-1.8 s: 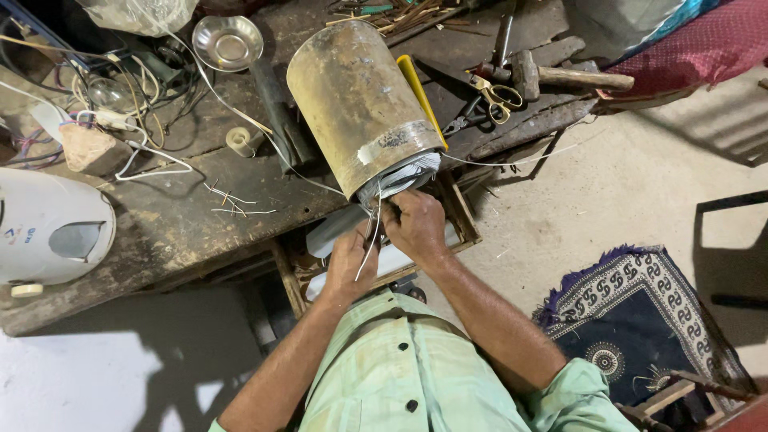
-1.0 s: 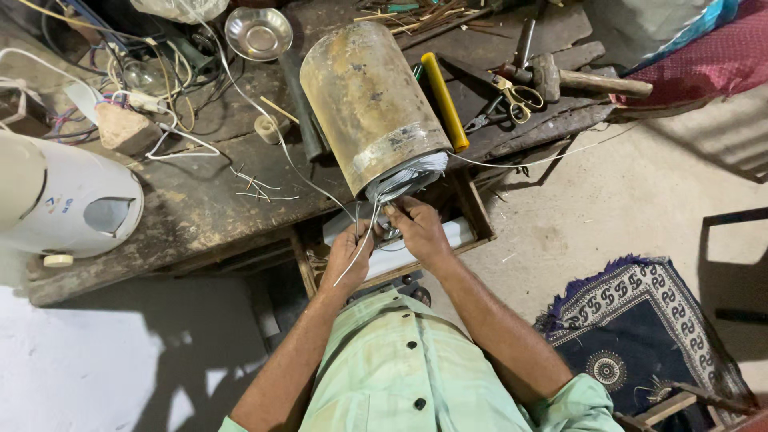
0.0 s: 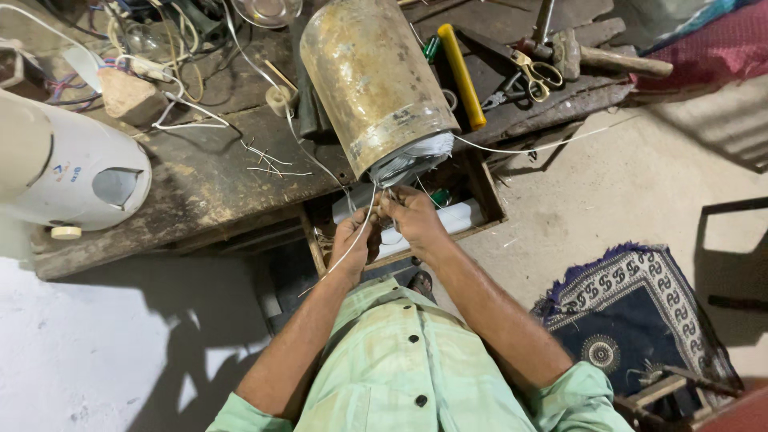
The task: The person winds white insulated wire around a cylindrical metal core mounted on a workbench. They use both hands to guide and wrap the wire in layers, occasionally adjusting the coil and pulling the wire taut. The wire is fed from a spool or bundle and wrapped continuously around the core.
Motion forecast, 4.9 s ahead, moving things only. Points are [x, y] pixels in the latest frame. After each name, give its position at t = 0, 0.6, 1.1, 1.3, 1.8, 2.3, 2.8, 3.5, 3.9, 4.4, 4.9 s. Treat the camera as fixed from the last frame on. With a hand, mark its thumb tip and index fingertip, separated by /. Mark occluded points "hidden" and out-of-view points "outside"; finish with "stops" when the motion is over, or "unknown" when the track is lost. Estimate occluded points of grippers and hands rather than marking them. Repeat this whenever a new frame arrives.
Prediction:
cylindrical metal core with white windings: [376, 86] [376, 86] [376, 86] [376, 86] [376, 86] [355, 89] [332, 99] [332, 96] [338, 88] [345, 92] [332, 99]
black tapered tool: [308, 94] [308, 94] [308, 94] [297, 71] [260, 92] [249, 88] [239, 106] stops
long white test lead cable: [296, 138] [261, 119] [257, 137] stops
white insulated winding wire ends: [378, 202] [387, 184] [392, 179] [394, 180] [389, 187] [371, 196] [360, 203] [355, 207] [359, 196] [362, 193] [353, 204]
left hand: [372, 218]/[379, 223] [312, 171]/[297, 150] [344, 128]/[296, 87] [316, 122]/[268, 85] [269, 153]/[237, 126] [227, 142]/[223, 121] [265, 206]/[262, 198] [350, 214]/[329, 203] [359, 194]/[350, 189] [355, 193]/[337, 188] [344, 207]/[320, 208]
right hand: [381, 199]/[377, 199] [384, 191]/[383, 192] [385, 188]/[383, 191] [386, 189]/[383, 189] [385, 197]/[384, 201] [372, 206]/[370, 202] [361, 213]/[360, 203] [367, 212]/[360, 204] [368, 208]/[354, 200] [365, 211]/[355, 201] [360, 217]/[351, 209]

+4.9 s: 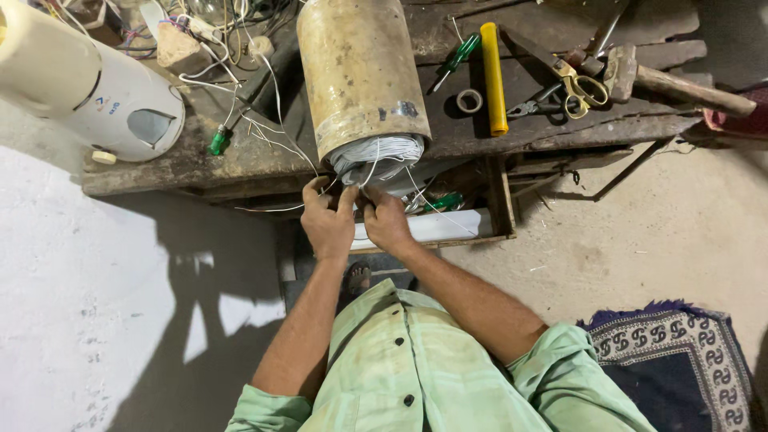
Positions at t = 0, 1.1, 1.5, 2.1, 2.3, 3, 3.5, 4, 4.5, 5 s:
cylindrical metal core with white windings: [360, 82] [366, 86] [374, 80] [386, 82] [391, 81] stops
long white test lead cable: [278, 102] [278, 102] [278, 102] [278, 102] [278, 102] [278, 102] [287, 109] [284, 111] [278, 109] [295, 104]
white insulated winding wire ends: [360, 187] [397, 249] [381, 190] [407, 223] [415, 234] [426, 219] [423, 224] [426, 222] [419, 226] [424, 229]
left hand: [349, 188]/[328, 184] [361, 194]/[365, 186] [362, 192]/[368, 185] [370, 189]/[375, 180] [375, 190]/[382, 180] [381, 193]/[385, 184] [389, 187]/[385, 171] [393, 192]/[396, 171] stops
right hand: [365, 201]/[359, 192] [396, 200]/[398, 178] [401, 181]/[398, 165] [400, 175]/[405, 165] [406, 193]/[410, 183] [398, 175]/[389, 184] [401, 183]/[402, 171] [403, 183]/[406, 172] [394, 178]/[395, 166] [431, 180]/[448, 171]

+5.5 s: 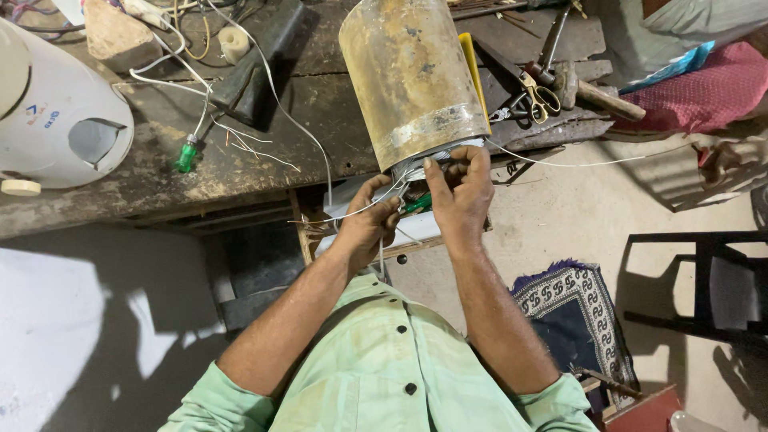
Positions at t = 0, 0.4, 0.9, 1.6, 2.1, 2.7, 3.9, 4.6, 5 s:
cylindrical metal core with white windings: [413, 82] [413, 81] [415, 81] [412, 89] [412, 89] [401, 89] [407, 93] [415, 89] [432, 88]
long white test lead cable: [290, 118] [295, 118] [293, 118] [298, 118] [315, 125] [318, 120] [326, 107] [319, 117] [306, 118]
white insulated winding wire ends: [394, 192] [398, 190] [392, 198] [394, 199] [391, 199] [383, 205] [387, 211] [392, 202] [403, 190]
left hand: [397, 199]/[392, 181] [395, 196]/[393, 180] [400, 200]/[397, 185] [389, 208]/[391, 183] [388, 212]/[390, 185] [391, 220]/[384, 188] [396, 224]/[373, 189] [401, 218]/[376, 179] [394, 223]/[380, 175]
right hand: [427, 162]/[455, 156] [419, 163]/[442, 165] [410, 169]/[440, 173] [403, 201]/[418, 190] [403, 197]/[407, 183] [398, 193]/[406, 168] [403, 198]/[400, 177] [409, 191]/[410, 175] [398, 196]/[395, 201]

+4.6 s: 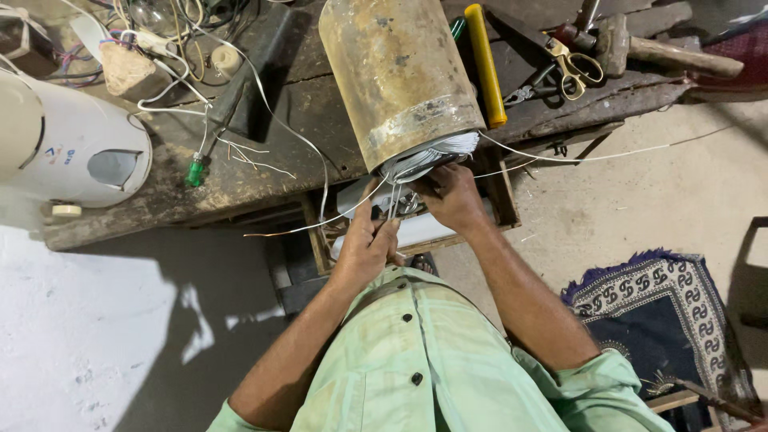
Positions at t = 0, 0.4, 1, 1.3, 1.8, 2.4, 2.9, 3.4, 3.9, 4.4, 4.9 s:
cylindrical metal core with white windings: [400, 82] [411, 80] [411, 80] [411, 80] [411, 80] [411, 80] [411, 80] [426, 70] [424, 64] stops
long white test lead cable: [288, 127] [284, 125] [296, 141] [302, 145] [284, 143] [282, 144] [282, 145] [293, 152] [312, 136] [322, 145] [329, 130]
white insulated winding wire ends: [394, 202] [404, 189] [401, 193] [399, 200] [383, 207] [393, 201] [411, 196] [434, 189] [446, 186] [441, 176] [445, 175]
left hand: [397, 220]/[374, 179] [396, 224]/[378, 175] [386, 215]/[391, 214] [388, 234]/[389, 231] [369, 249]/[374, 246] [376, 211]/[371, 192] [389, 190]/[387, 173] [410, 182]/[406, 159] [422, 167]/[411, 156] [422, 165]/[413, 156] [422, 172]/[403, 157]
right hand: [415, 189]/[416, 172] [399, 196]/[398, 201] [406, 223]/[399, 218] [401, 226]/[396, 223] [382, 217]/[379, 219] [394, 224]/[405, 226] [410, 223]/[418, 226] [432, 214]/[437, 220] [457, 206]/[460, 204] [440, 204]/[444, 211] [474, 187]/[465, 201]

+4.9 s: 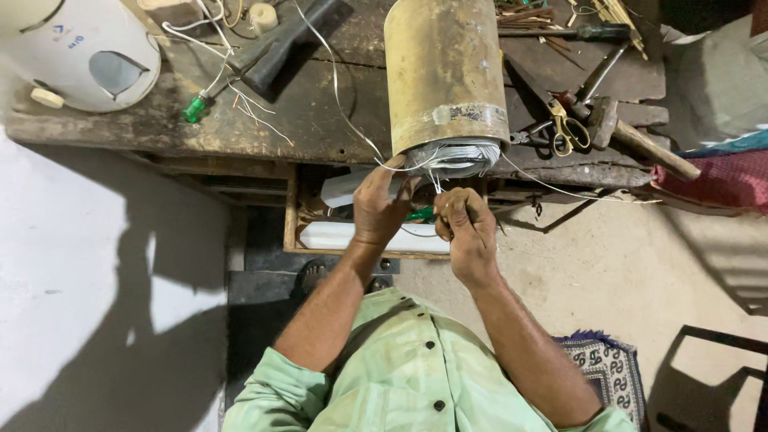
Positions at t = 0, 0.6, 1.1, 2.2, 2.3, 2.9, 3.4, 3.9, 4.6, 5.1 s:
cylindrical metal core with white windings: [445, 78] [441, 81] [441, 81] [441, 81] [441, 81] [441, 81] [441, 81] [441, 81] [381, 88] [378, 91]
long white test lead cable: [341, 110] [344, 105] [356, 86] [354, 77] [353, 77] [350, 81] [350, 94] [367, 97] outside outside
white insulated winding wire ends: [436, 182] [435, 183] [434, 186] [427, 183] [427, 183] [422, 186] [416, 185] [398, 185] [349, 193] [347, 195]
left hand: [414, 177]/[401, 157] [407, 188]/[402, 162] [419, 199]/[399, 154] [407, 170]/[399, 157] [406, 170]/[399, 157] [397, 176]/[393, 172] [410, 195]/[419, 195] [385, 201]/[393, 207] [337, 210]/[343, 215] [335, 212]/[339, 207]
right hand: [459, 200]/[447, 212] [474, 194]/[458, 206] [450, 207]/[436, 218] [449, 204]/[433, 214] [453, 202]/[436, 214] [419, 227]/[426, 228] [400, 273]/[408, 267] [410, 231]/[412, 225] [360, 189]/[382, 178] [355, 192]/[373, 185]

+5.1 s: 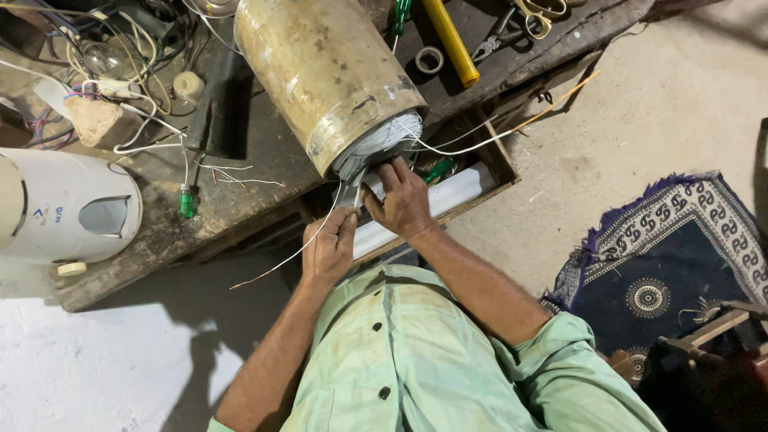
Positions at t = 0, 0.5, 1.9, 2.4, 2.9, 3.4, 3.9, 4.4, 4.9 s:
cylindrical metal core with white windings: [328, 84] [335, 77] [333, 85] [338, 83] [336, 84] [336, 85] [342, 87] [371, 69] [375, 35]
long white test lead cable: [218, 36] [218, 36] [218, 36] [218, 36] [218, 36] [218, 36] [218, 36] [283, 75] [336, 107]
white insulated winding wire ends: [356, 196] [362, 192] [362, 196] [365, 194] [363, 192] [362, 197] [372, 200] [394, 181] [420, 153]
left hand: [355, 217]/[355, 210] [357, 215]/[360, 209] [353, 217]/[355, 211] [357, 217]/[361, 210] [356, 217]/[359, 212] [353, 218]/[358, 216] [361, 222]/[367, 218] [387, 215]/[393, 204] [404, 199]/[407, 187]
right hand: [362, 189]/[373, 173] [365, 183]/[380, 171] [373, 191]/[377, 181] [383, 185]/[383, 175] [374, 187]/[382, 171] [376, 182]/[382, 175] [381, 183]/[391, 176] [403, 162]/[400, 153] [419, 157]/[416, 154]

